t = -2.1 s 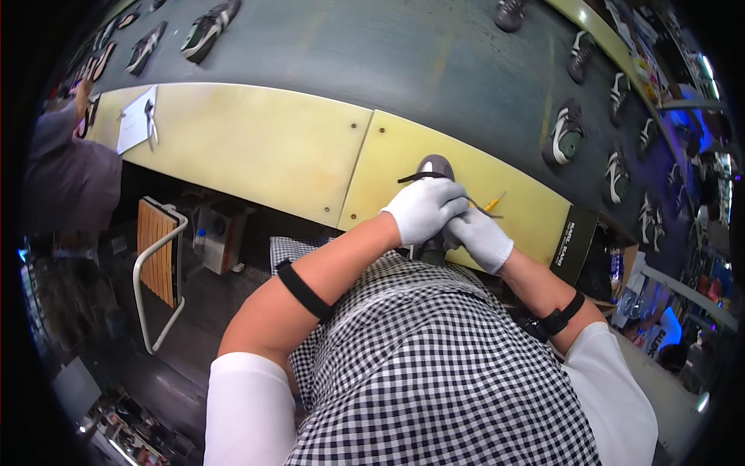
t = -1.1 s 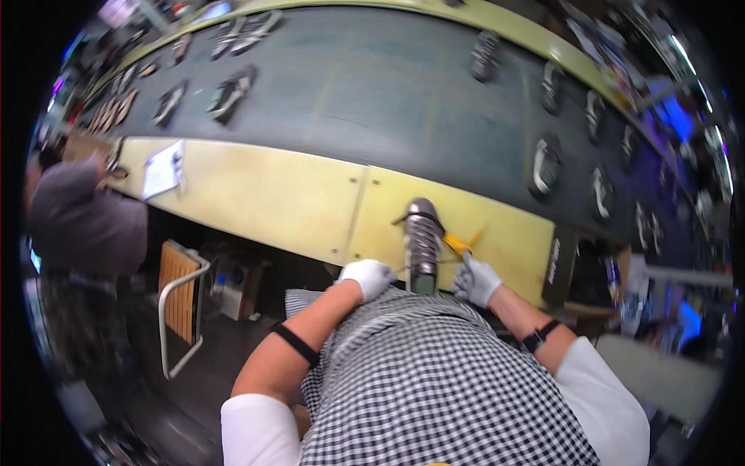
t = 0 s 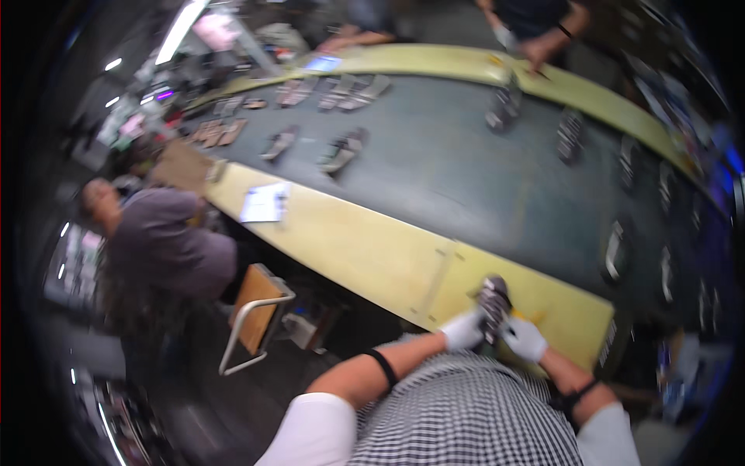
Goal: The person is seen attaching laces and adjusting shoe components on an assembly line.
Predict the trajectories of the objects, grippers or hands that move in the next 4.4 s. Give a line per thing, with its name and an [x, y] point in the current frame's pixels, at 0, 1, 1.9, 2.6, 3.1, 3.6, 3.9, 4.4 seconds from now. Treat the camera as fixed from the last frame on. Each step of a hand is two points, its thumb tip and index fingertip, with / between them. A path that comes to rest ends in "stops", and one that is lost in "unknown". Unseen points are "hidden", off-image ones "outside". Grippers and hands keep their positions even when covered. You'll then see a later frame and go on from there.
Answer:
grey sneaker with white stripes: [492, 309] [491, 311] [490, 316] [500, 363] [568, 221] stops
grey sneaker with white stripes: [343, 151] [343, 151] [343, 151] [343, 151] [343, 151] [377, 156] [409, 180] [501, 361]
left hand: [482, 330]/[489, 320] [481, 319]/[476, 320] [473, 340]/[463, 334] [454, 330]/[458, 314] [357, 178]/[349, 173] [382, 168]/[373, 164] [405, 210]/[408, 202] [473, 308]/[488, 283]
right hand: [502, 334]/[502, 333] [499, 334]/[489, 337] [503, 340]/[501, 338] [514, 389]/[510, 368] [524, 325]/[531, 316] [483, 367]/[491, 364] [441, 273]/[459, 253] [486, 401]/[517, 373]

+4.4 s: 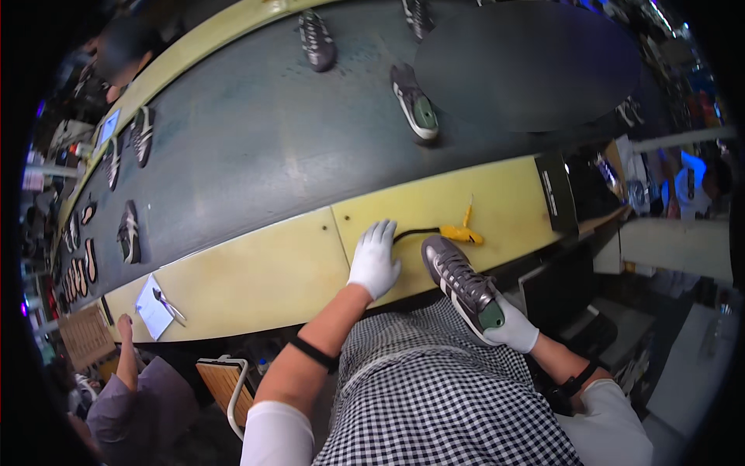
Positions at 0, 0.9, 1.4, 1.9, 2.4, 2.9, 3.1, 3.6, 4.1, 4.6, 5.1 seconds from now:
grey sneaker with white stripes: [462, 287] [429, 265] [437, 265] [462, 261] [441, 250] [442, 242] [438, 248] [435, 255] [427, 259] [421, 259] [420, 258]
left hand: [394, 258]/[389, 224] [411, 287]/[412, 269] [425, 278]/[421, 271] [428, 281]/[430, 278] [417, 257]/[419, 267] [421, 263]/[429, 268] [417, 266]/[419, 253] [424, 268]/[417, 264] [390, 297]/[381, 293] [402, 282]/[400, 277] [400, 299]/[399, 295]
right hand: [480, 330]/[485, 282] [434, 269]/[434, 257] [439, 275]/[438, 271] [417, 241]/[407, 242] [432, 272]/[429, 264] [426, 274]/[421, 280] [418, 269]/[416, 273] [426, 250]/[422, 261] [457, 239]/[460, 268] [435, 260]/[429, 257] [435, 267]/[437, 270]

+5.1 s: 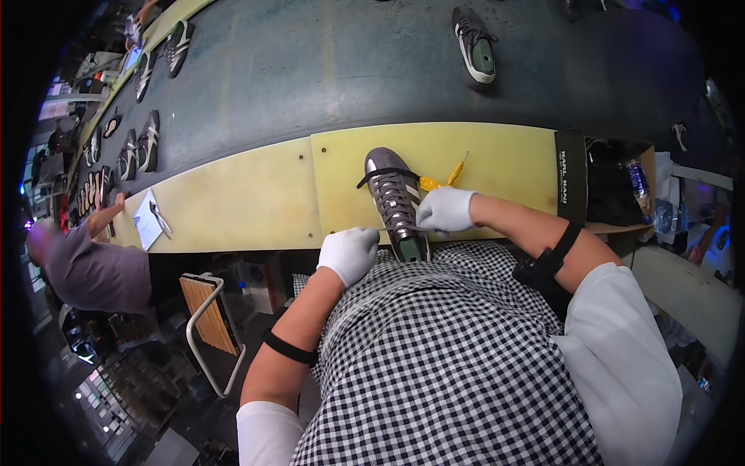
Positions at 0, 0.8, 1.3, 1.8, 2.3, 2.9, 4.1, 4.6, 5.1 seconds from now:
grey sneaker with white stripes: [396, 203] [392, 199] [398, 204] [430, 241] [391, 205] [447, 52] [464, 45] stops
grey sneaker with white stripes: [149, 141] [149, 141] [149, 141] [149, 141] [149, 141] [149, 141] [164, 129] [279, 126] [428, 261]
left hand: [375, 246]/[377, 242] [391, 219]/[385, 226] [374, 237]/[366, 229] [380, 245]/[390, 232] [336, 190]/[375, 184] [292, 198]/[304, 195] [174, 141]/[178, 131] [293, 199]/[274, 165] [387, 191]/[395, 161]
right hand: [420, 221]/[423, 226] [401, 220]/[395, 216] [429, 230]/[428, 221] [452, 282]/[442, 244] [440, 266]/[422, 212] [452, 72]/[453, 66] [298, 199]/[312, 193] [313, 178]/[307, 151] [440, 309]/[459, 270]

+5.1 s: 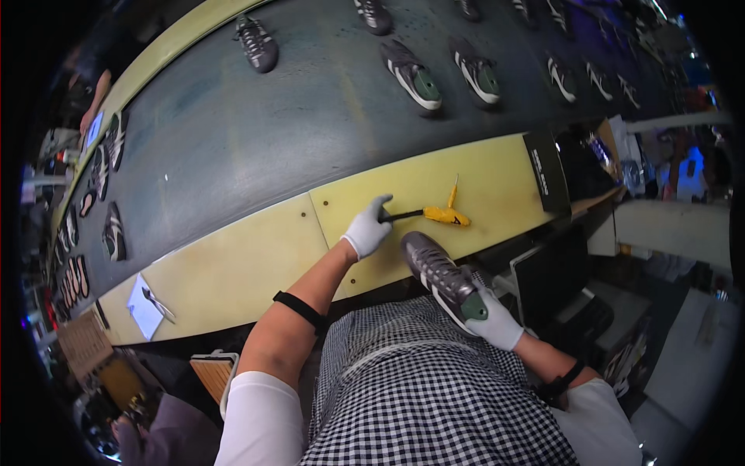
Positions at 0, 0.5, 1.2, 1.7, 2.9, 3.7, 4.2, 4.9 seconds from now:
grey sneaker with white stripes: [446, 281] [405, 243] [407, 241] [417, 238] [394, 230] [408, 223] [405, 225] [409, 207]
left hand: [387, 228]/[385, 198] [374, 249]/[375, 232] [410, 245]/[401, 243] [406, 222]/[403, 245] [406, 241]/[406, 238] [404, 245]/[393, 248] [411, 245]/[405, 224] [421, 240]/[409, 222]
right hand: [467, 320]/[472, 280] [440, 260]/[440, 249] [419, 242]/[416, 235] [410, 258]/[397, 252] [403, 262]/[397, 255] [447, 215]/[445, 221] [440, 243]/[427, 231] [441, 222]/[430, 215]

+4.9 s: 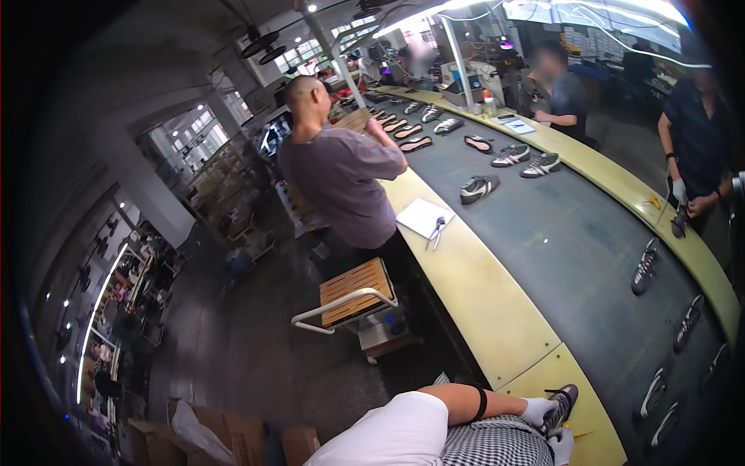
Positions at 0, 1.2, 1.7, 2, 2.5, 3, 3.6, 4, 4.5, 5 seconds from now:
grey sneaker with white stripes: [558, 410] [560, 404] [556, 403] [559, 421] [550, 418] [546, 419] [540, 434] [559, 440] [644, 367] [644, 367]
left hand: [541, 426]/[550, 414] [542, 417]/[548, 410] [534, 415]/[539, 415] [546, 415]/[547, 410] [550, 427]/[544, 425] [531, 413]/[531, 403] [513, 447]/[525, 444] [514, 399]/[515, 396] [411, 386]/[411, 379] [404, 356]/[403, 355]
right hand: [547, 439]/[551, 430] [553, 429]/[557, 423] [559, 430]/[556, 428] [548, 443]/[548, 434] [548, 431]/[550, 421] [557, 443]/[553, 442] [524, 460]/[539, 448] [566, 454]/[569, 443] [554, 410]/[552, 407] [516, 427]/[517, 423]

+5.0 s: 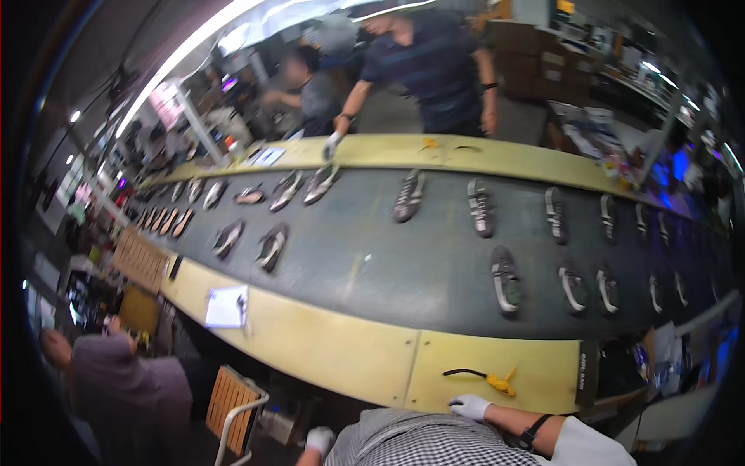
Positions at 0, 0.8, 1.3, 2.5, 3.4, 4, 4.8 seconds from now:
grey sneaker with white stripes: [271, 246] [283, 239] [316, 257] [466, 391] [472, 385] [480, 377] [471, 384]
left hand: [313, 428]/[311, 426] [285, 256]/[274, 255] [316, 278]/[320, 269] [438, 376]/[445, 366] [466, 402]/[470, 395] [453, 384]/[445, 402] [458, 395]/[457, 395]
right hand: [451, 409]/[449, 404] [459, 432]/[462, 431] [406, 370]/[412, 366] [464, 420]/[478, 407] [482, 378]/[479, 377] [474, 392]/[467, 398] [467, 385]/[463, 388]

